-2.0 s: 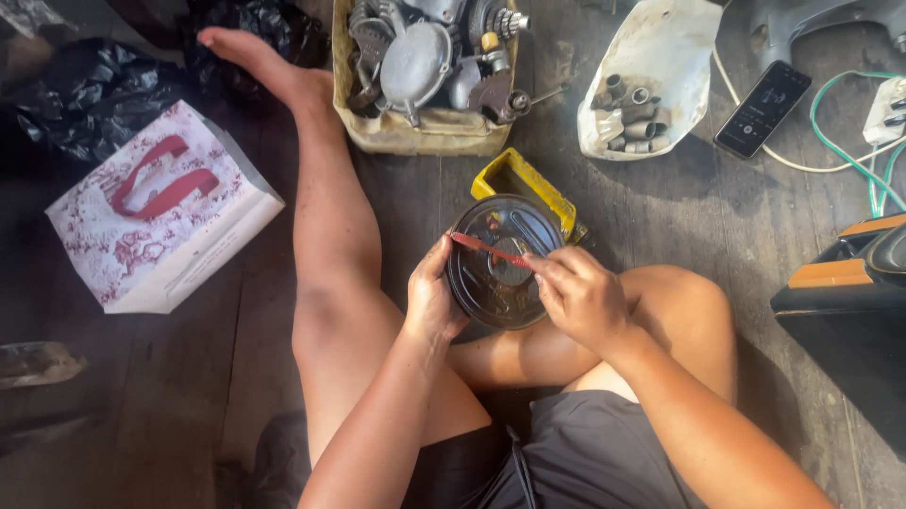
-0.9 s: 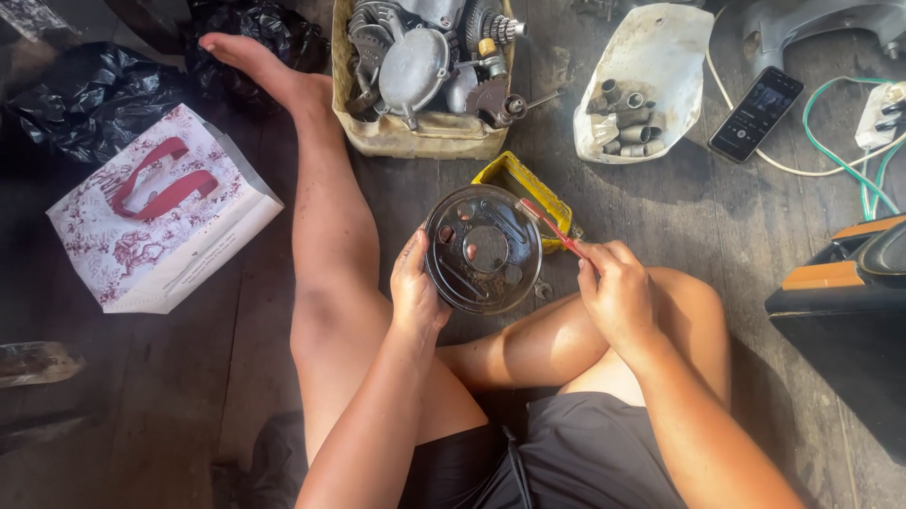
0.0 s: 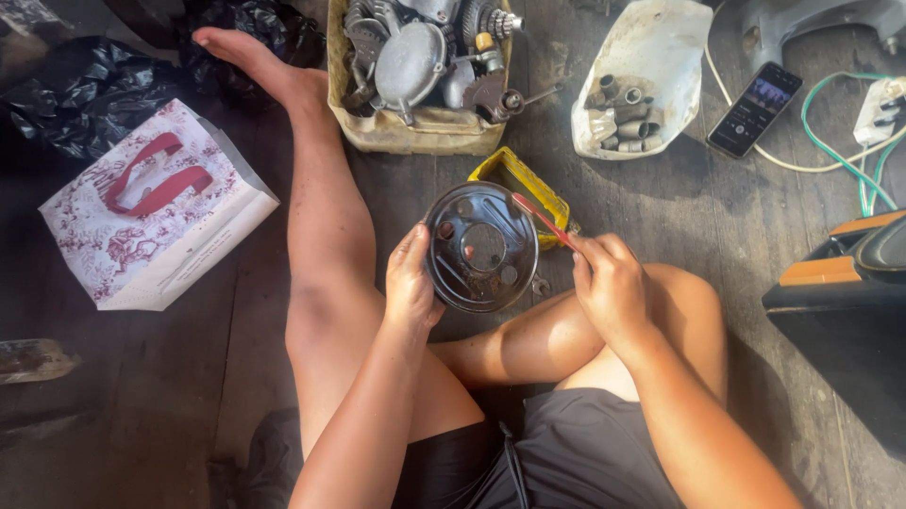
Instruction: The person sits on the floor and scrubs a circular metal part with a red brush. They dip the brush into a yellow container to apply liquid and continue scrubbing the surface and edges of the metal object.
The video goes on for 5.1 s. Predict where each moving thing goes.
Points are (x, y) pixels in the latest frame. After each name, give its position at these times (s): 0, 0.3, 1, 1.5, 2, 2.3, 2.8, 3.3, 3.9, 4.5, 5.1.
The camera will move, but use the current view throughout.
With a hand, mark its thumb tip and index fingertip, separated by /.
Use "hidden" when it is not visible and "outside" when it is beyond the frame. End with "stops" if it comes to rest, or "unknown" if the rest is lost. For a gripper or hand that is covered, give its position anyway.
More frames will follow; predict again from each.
round metal plate with holes: (480, 247) (489, 257) (502, 276) (499, 255) (509, 262) (502, 239) (502, 257) (505, 256) (510, 264) (513, 262) (499, 249)
red brush: (551, 226) (548, 220) (534, 230) (596, 206) (563, 211) (543, 226) (522, 229) (497, 256) (519, 244) (520, 239) (552, 225)
left hand: (423, 228)/(437, 220) (426, 227)/(446, 230) (450, 234)/(462, 233) (433, 231)/(448, 224) (455, 224)/(474, 236) (437, 235)/(461, 237) (446, 241)/(470, 238) (435, 239)/(473, 242) (433, 233)/(479, 241) (458, 240)/(480, 236) (443, 239)/(467, 239)
right hand: (576, 258)/(568, 242) (576, 249)/(564, 235) (569, 249)/(556, 240) (605, 241)/(602, 223) (567, 246)/(569, 241) (564, 261)/(554, 233) (545, 258)/(529, 236) (528, 283)/(508, 267) (549, 271)/(530, 251) (548, 270)/(531, 252) (574, 257)/(562, 237)

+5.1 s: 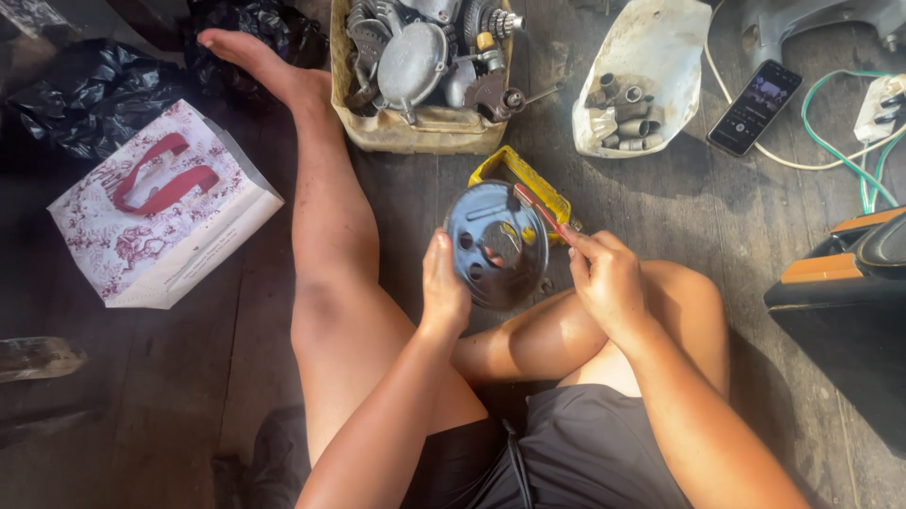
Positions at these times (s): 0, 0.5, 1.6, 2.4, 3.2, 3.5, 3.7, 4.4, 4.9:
round metal plate with holes: (497, 245) (503, 256) (488, 245) (508, 253) (509, 254) (501, 245) (467, 225) (509, 256) (476, 233)
red brush: (551, 219) (507, 239) (541, 219) (515, 241) (536, 220) (556, 216) (560, 231) (553, 214) (567, 225)
left hand: (441, 235)/(465, 235) (455, 229)/(486, 226) (430, 226)/(462, 218) (438, 236)/(474, 227) (442, 232)/(477, 231) (438, 228)/(465, 225) (391, 226)/(429, 223) (436, 233)/(472, 236) (406, 228)/(446, 232)
right hand: (573, 252)/(560, 232) (537, 271)/(520, 254) (564, 252)/(551, 229) (538, 270)/(527, 260) (559, 250)/(549, 235) (578, 243)/(570, 227) (585, 261)/(576, 244) (576, 247)/(570, 232) (588, 254)/(581, 238)

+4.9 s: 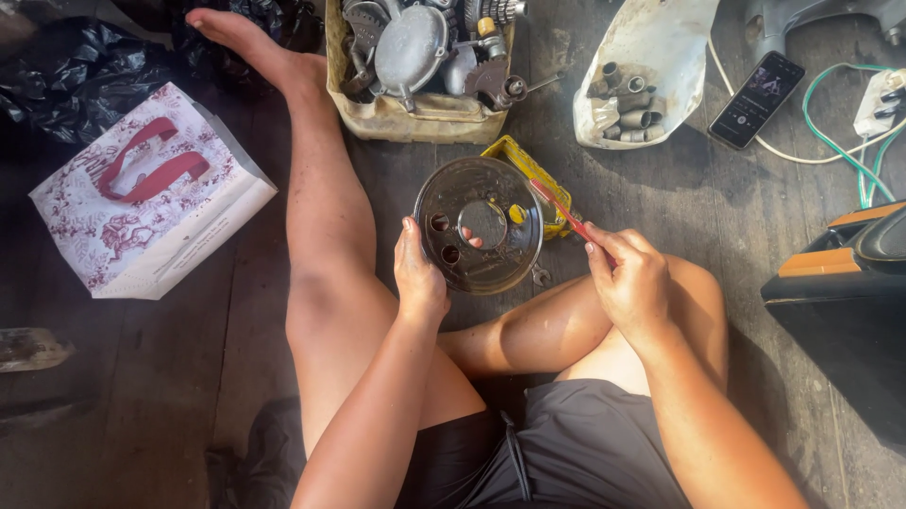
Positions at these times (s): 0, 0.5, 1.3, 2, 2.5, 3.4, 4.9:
round metal plate with holes: (478, 225) (510, 247) (501, 225) (490, 225) (491, 231) (495, 224) (528, 245)
red brush: (569, 218) (507, 244) (556, 210) (496, 248) (483, 248) (506, 233) (624, 171)
left hand: (406, 219)/(448, 223) (452, 221)/(488, 228) (445, 232)/(459, 213) (420, 230)/(464, 234) (427, 234)/(469, 241) (423, 224)/(467, 229) (486, 236)/(490, 225)
right hand: (589, 248)/(583, 232) (539, 267)/(530, 257) (572, 239)/(567, 223) (522, 274)/(514, 261) (510, 279)/(501, 267) (523, 263)/(517, 249) (592, 218)/(594, 206)

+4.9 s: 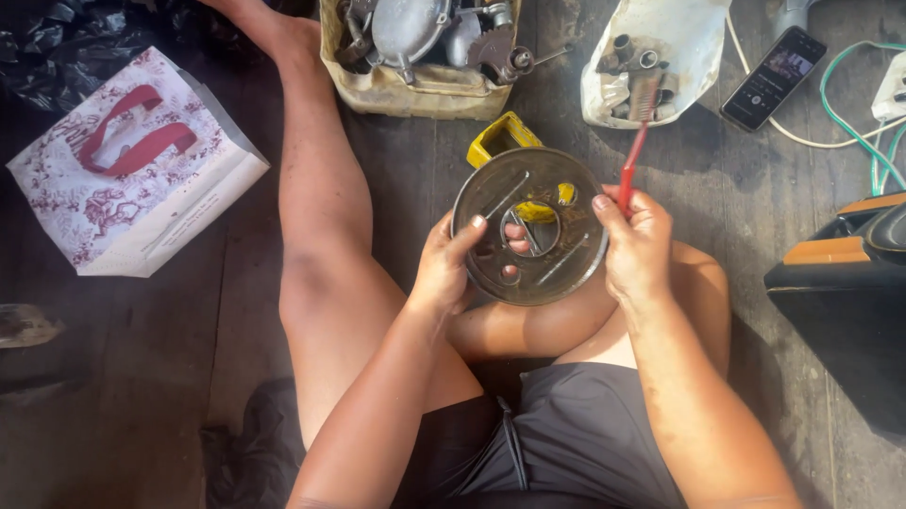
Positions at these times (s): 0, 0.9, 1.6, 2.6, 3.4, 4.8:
round metal plate with holes: (531, 228) (469, 205) (466, 209) (501, 221) (466, 229) (496, 236)
red brush: (633, 151) (547, 247) (567, 230) (616, 199) (555, 211) (522, 201)
left hand: (488, 218)/(492, 206) (426, 190)/(431, 191) (424, 191)/(428, 190) (448, 206)/(441, 196) (387, 209)/(450, 206) (425, 201)/(484, 204)
right hand: (597, 200)/(599, 188) (580, 269)/(579, 267) (597, 252)/(592, 243) (566, 240)/(576, 232) (570, 244)/(564, 231) (545, 228)/(540, 220)

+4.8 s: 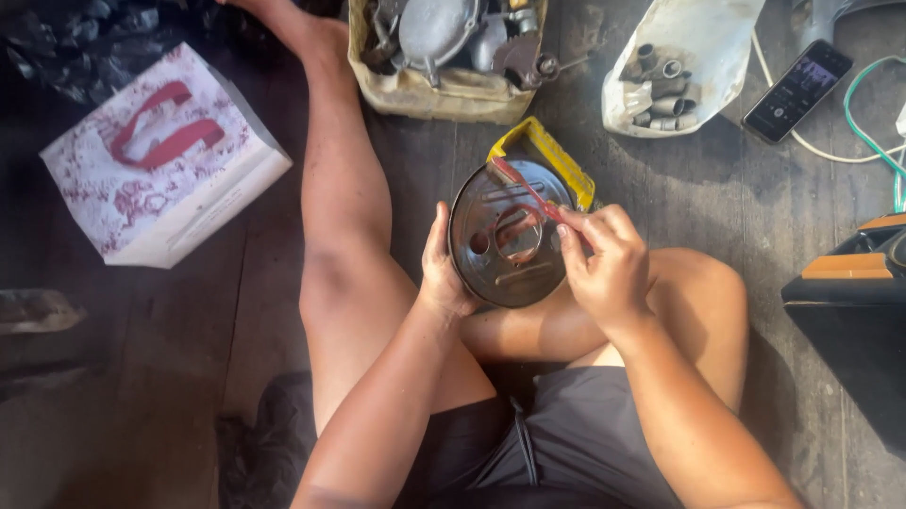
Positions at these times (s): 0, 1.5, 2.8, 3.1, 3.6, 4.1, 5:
round metal plate with holes: (512, 233) (517, 242) (525, 257) (520, 252) (516, 253) (507, 251) (513, 241)
red brush: (539, 199) (574, 203) (546, 212) (552, 202) (532, 214) (524, 223) (508, 234)
left hand: (443, 197)/(502, 202) (450, 203)/(498, 205) (452, 203)/(519, 211) (451, 203)/(509, 211) (450, 194)/(486, 227) (436, 216)/(482, 223) (449, 201)/(496, 212)
right hand: (562, 228)/(557, 219) (593, 230)/(592, 218) (574, 226)/(571, 218) (577, 221)/(577, 213) (559, 238)/(552, 227) (550, 243)/(539, 236) (533, 262)/(528, 256)

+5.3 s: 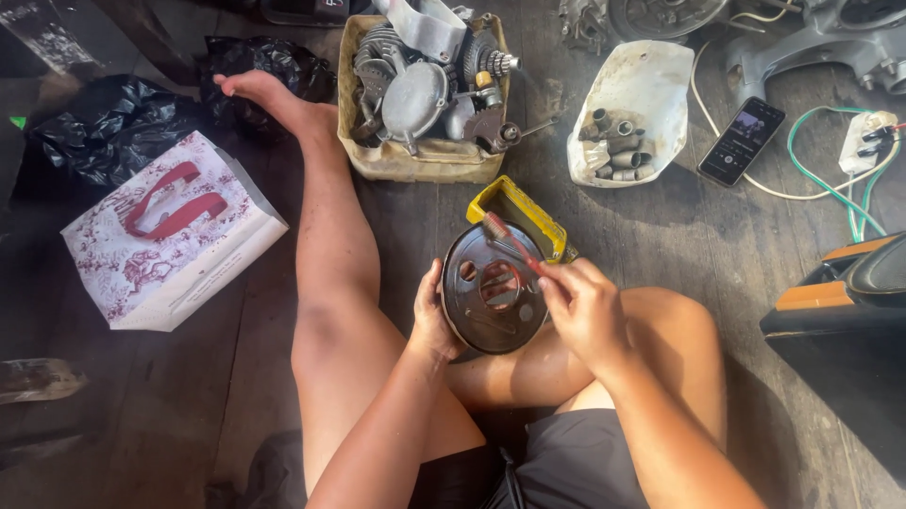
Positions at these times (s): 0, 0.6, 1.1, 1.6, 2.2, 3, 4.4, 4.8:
red brush: (525, 254) (497, 274) (490, 291) (509, 275) (547, 255) (551, 256) (490, 306) (507, 284)
right hand: (537, 287)/(531, 277) (523, 300)/(517, 294) (523, 312)/(513, 305) (539, 292)/(532, 285) (567, 280)/(562, 271) (572, 285)/(570, 277) (525, 319)/(516, 312) (537, 308)/(530, 300)

